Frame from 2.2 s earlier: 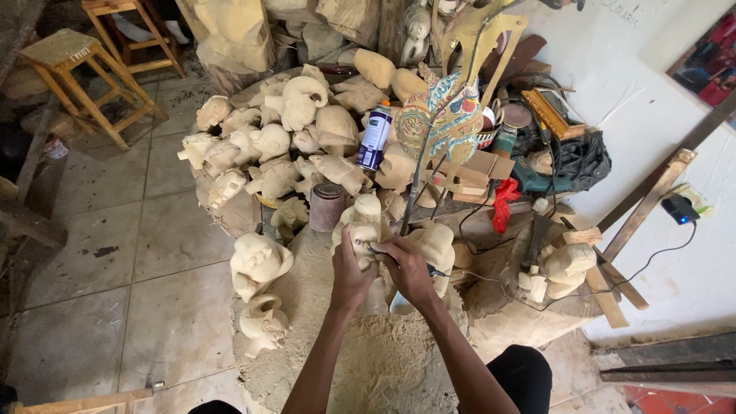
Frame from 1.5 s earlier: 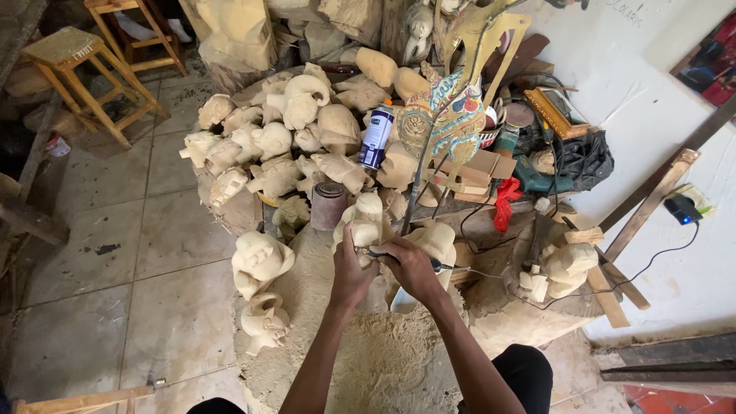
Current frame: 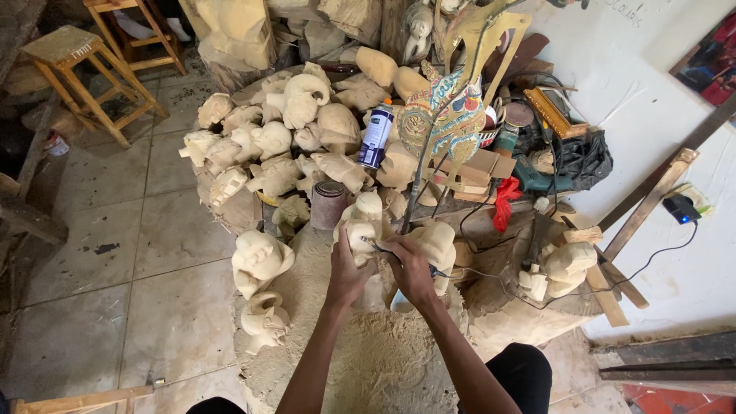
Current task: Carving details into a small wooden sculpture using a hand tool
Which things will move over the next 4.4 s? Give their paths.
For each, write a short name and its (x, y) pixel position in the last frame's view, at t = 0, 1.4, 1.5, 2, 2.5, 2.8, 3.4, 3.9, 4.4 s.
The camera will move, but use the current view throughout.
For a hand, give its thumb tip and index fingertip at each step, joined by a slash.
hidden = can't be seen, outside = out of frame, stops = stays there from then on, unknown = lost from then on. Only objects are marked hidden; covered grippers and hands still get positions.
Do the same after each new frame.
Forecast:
left hand: (378, 262)/(350, 218) (377, 261)/(348, 220) (380, 262)/(350, 221) (381, 264)/(354, 221) (382, 265)/(356, 222) (387, 267)/(358, 223) (361, 256)/(339, 224) (371, 258)/(354, 224) (373, 257)/(355, 225)

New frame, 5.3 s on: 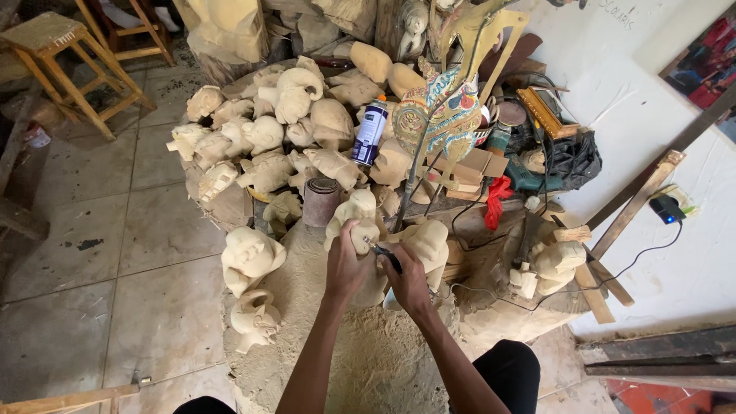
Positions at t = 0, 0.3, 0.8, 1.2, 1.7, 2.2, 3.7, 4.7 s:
left hand: (377, 247)/(360, 219) (376, 244)/(354, 220) (378, 255)/(357, 223) (384, 277)/(362, 222) stops

